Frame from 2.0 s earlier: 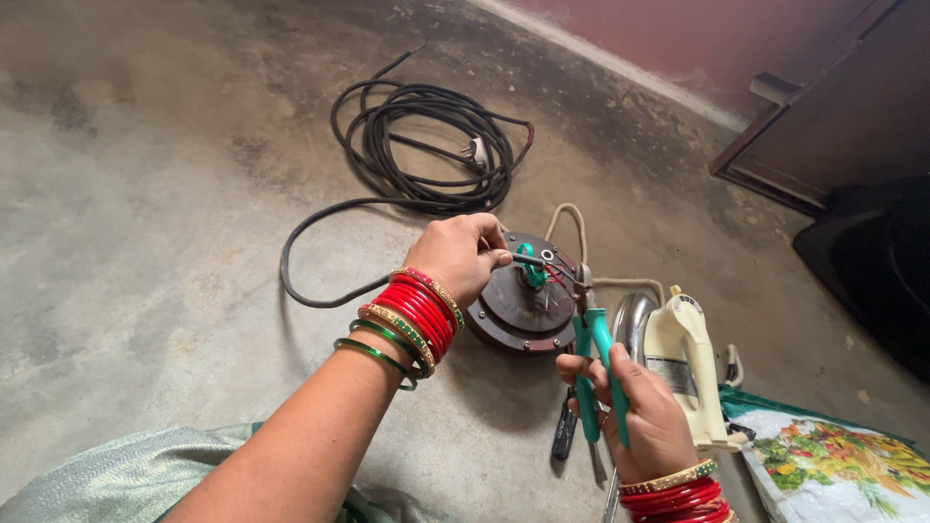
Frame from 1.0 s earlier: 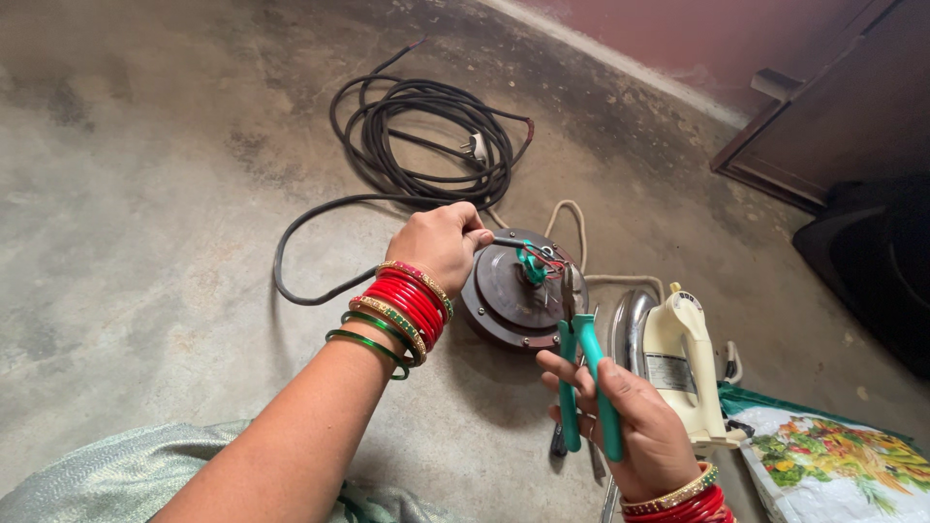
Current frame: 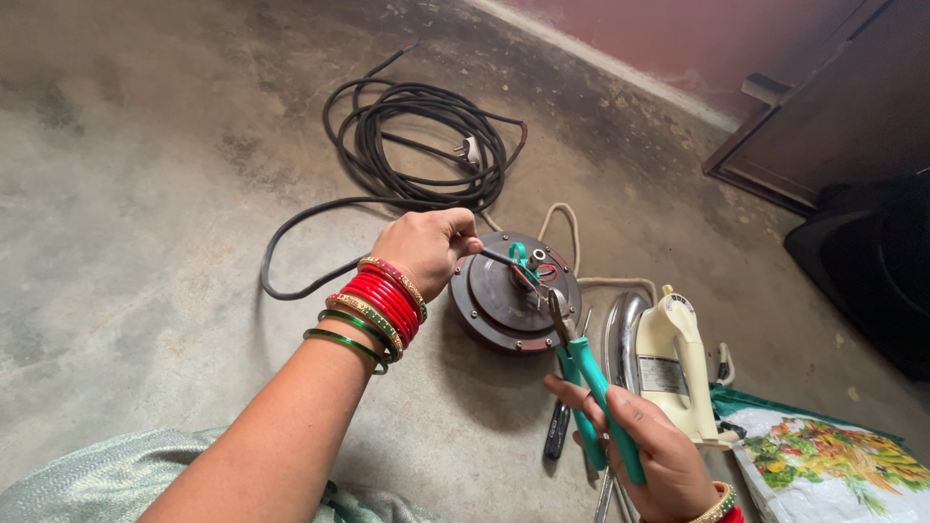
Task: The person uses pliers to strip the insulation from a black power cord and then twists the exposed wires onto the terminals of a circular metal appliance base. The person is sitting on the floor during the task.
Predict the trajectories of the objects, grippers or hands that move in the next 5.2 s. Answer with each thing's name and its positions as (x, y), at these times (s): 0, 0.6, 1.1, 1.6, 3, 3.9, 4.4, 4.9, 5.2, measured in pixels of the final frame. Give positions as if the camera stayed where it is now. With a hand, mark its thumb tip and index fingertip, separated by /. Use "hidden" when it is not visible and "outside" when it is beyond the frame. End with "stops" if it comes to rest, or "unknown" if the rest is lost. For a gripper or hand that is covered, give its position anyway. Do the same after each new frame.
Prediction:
green-handled pliers: (577, 360) (573, 363) (569, 367) (577, 361) (570, 374) (563, 381) (581, 396) (567, 386) (568, 379)
right hand: (619, 386)/(601, 426) (616, 390)/(599, 424) (612, 390)/(577, 409) (626, 379)/(571, 390) (580, 405)/(563, 421) (622, 408)/(609, 444) (622, 433)/(604, 471) (606, 415)/(591, 454) (609, 405)/(588, 442)

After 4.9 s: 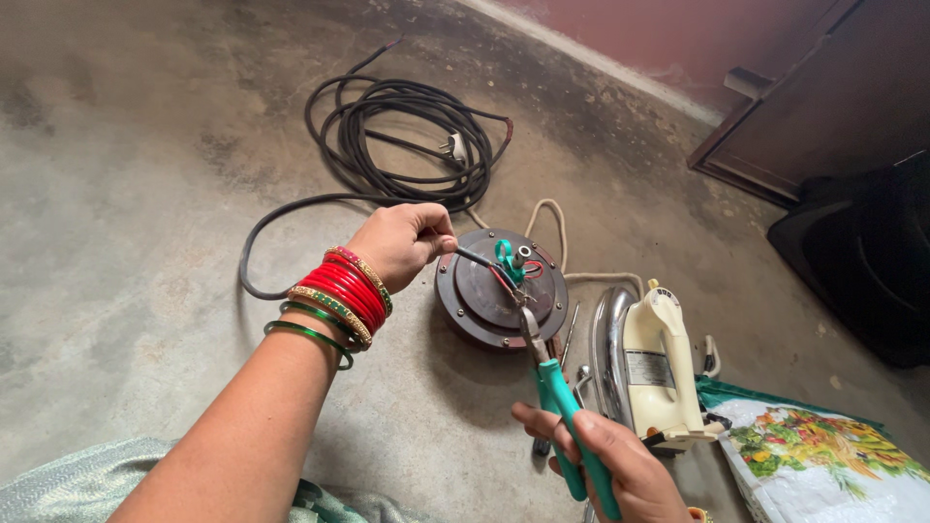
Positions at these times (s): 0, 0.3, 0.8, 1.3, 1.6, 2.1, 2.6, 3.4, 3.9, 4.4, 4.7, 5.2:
green-handled pliers: (552, 384) (552, 376) (550, 374) (547, 376) (545, 373) (528, 371) (531, 378) (552, 377) (549, 377) (543, 381) stops
left hand: (454, 241)/(446, 244) (452, 244)/(446, 248) (454, 246)/(446, 248) (450, 244)/(443, 250) (451, 244)/(443, 247) (446, 238)/(436, 240) (431, 215)/(420, 217) (451, 251)/(442, 254) (452, 251)/(441, 253) (453, 253)/(441, 253) (454, 261)/(443, 257) (450, 244)/(441, 247)
right hand: (590, 412)/(576, 451) (594, 402)/(572, 439) (590, 402)/(571, 439) (588, 403)/(559, 434) (582, 402)/(564, 437) (523, 414)/(530, 430) (520, 432)/(531, 434) (596, 412)/(553, 420) (596, 406)/(549, 410) (574, 415)/(548, 438) (550, 416)/(554, 422) (557, 416)/(540, 430)

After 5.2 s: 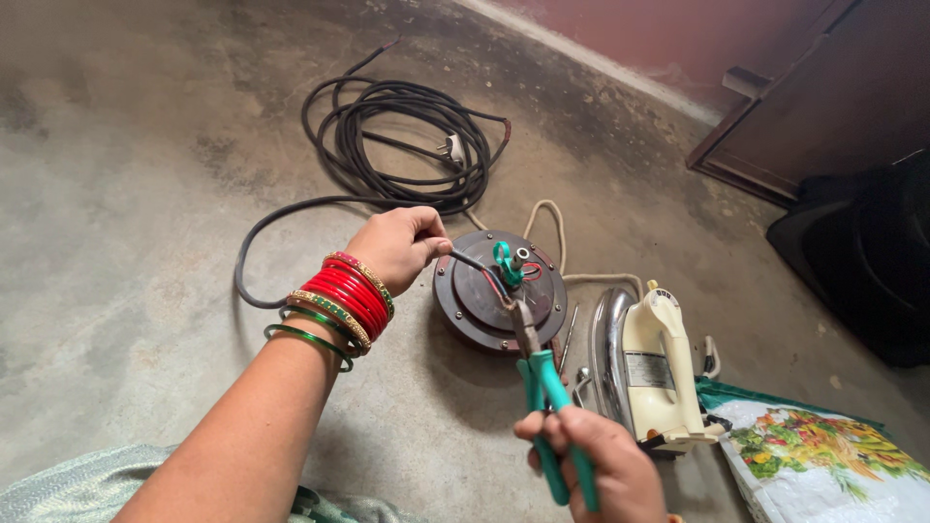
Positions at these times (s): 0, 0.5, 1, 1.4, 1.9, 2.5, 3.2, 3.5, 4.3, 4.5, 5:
green-handled pliers: (539, 375) (534, 378) (542, 372) (541, 381) (556, 382) (550, 365) (548, 357) (546, 362) (548, 362) stops
left hand: (448, 244)/(440, 248) (446, 240)/(439, 245) (447, 241)/(439, 247) (443, 236)/(438, 237) (453, 249)/(444, 247) (462, 283)/(456, 276) (457, 256)/(454, 257) (458, 254)/(455, 253) (458, 262)/(453, 260) stops
right hand: (557, 416)/(540, 431) (550, 420)/(530, 434) (553, 415)/(553, 413) (593, 407)/(571, 442) (580, 408)/(560, 432) (585, 383)/(558, 411) (589, 393)/(559, 413) (571, 401)/(556, 425) (590, 390)/(568, 416) (553, 413)/(551, 402) (571, 398)/(556, 419)

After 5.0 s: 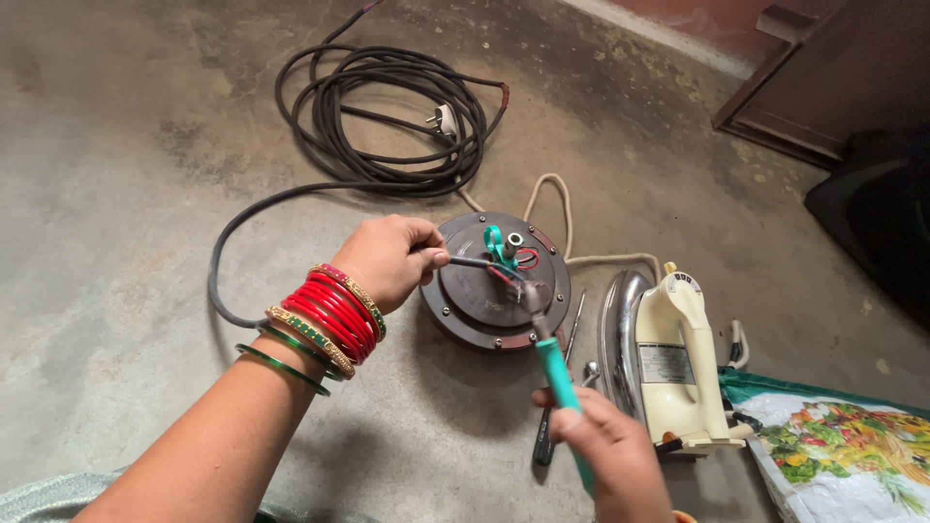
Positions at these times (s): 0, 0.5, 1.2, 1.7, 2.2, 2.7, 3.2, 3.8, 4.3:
left hand: (443, 254)/(440, 257) (437, 241)/(435, 238) (436, 266)/(431, 257) (435, 267)/(430, 252) (429, 265)/(418, 260) (431, 269)/(432, 259) (428, 268)/(432, 258) (413, 257)/(409, 232) (410, 294)/(409, 255)
right hand: (570, 403)/(554, 426) (621, 402)/(595, 433) (593, 392)/(564, 423) (592, 391)/(564, 424) (589, 389)/(555, 409) (579, 386)/(550, 408) (582, 395)/(559, 417) (590, 388)/(563, 415) (580, 389)/(552, 409)

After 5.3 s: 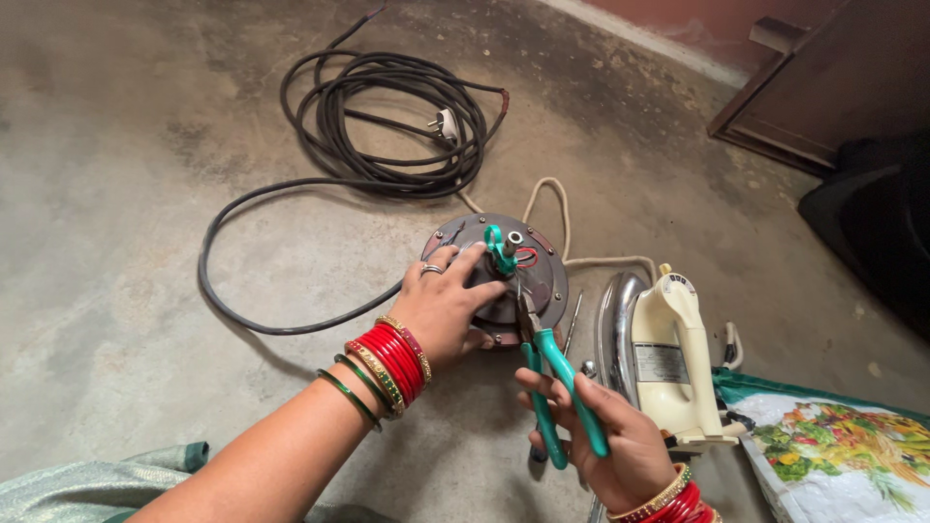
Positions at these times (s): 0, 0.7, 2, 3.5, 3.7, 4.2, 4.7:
green-handled pliers: (542, 353) (545, 349) (546, 368) (541, 352) (544, 348) (553, 357) (574, 354)
left hand: (485, 344)/(502, 285) (474, 315)/(491, 267) (454, 305)/(481, 294) (453, 336)/(463, 295) stops
right hand: (586, 374)/(549, 369) (589, 374)/(565, 400) (597, 397)/(574, 432) (590, 378)/(560, 402) (591, 376)/(561, 400) (551, 397)/(562, 417) (617, 381)/(589, 407)

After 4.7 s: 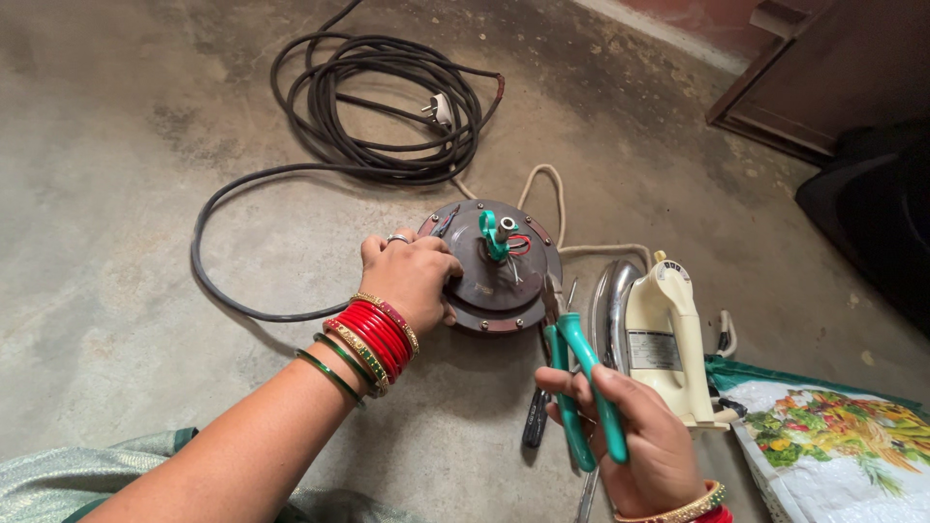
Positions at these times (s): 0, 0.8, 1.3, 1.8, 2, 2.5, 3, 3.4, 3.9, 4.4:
green-handled pliers: (567, 340) (539, 334) (537, 332) (540, 336) (547, 340) (551, 336) (556, 348) stops
left hand: (447, 322)/(457, 279) (446, 321)/(456, 278) (445, 321)/(456, 280) (445, 324)/(456, 280) (444, 323)/(455, 282) (440, 324)/(452, 283) (437, 323)/(451, 281) (455, 268)/(448, 237) (412, 252)/(421, 245) (435, 289)/(435, 273)
right hand: (609, 366)/(581, 392) (586, 356)/(557, 380) (583, 356)/(551, 375) (572, 363)/(551, 381) (550, 374)/(528, 376) (611, 356)/(595, 388) (588, 369)/(566, 388) (596, 369)/(567, 385) (599, 372)/(571, 390) (611, 375)/(571, 382)

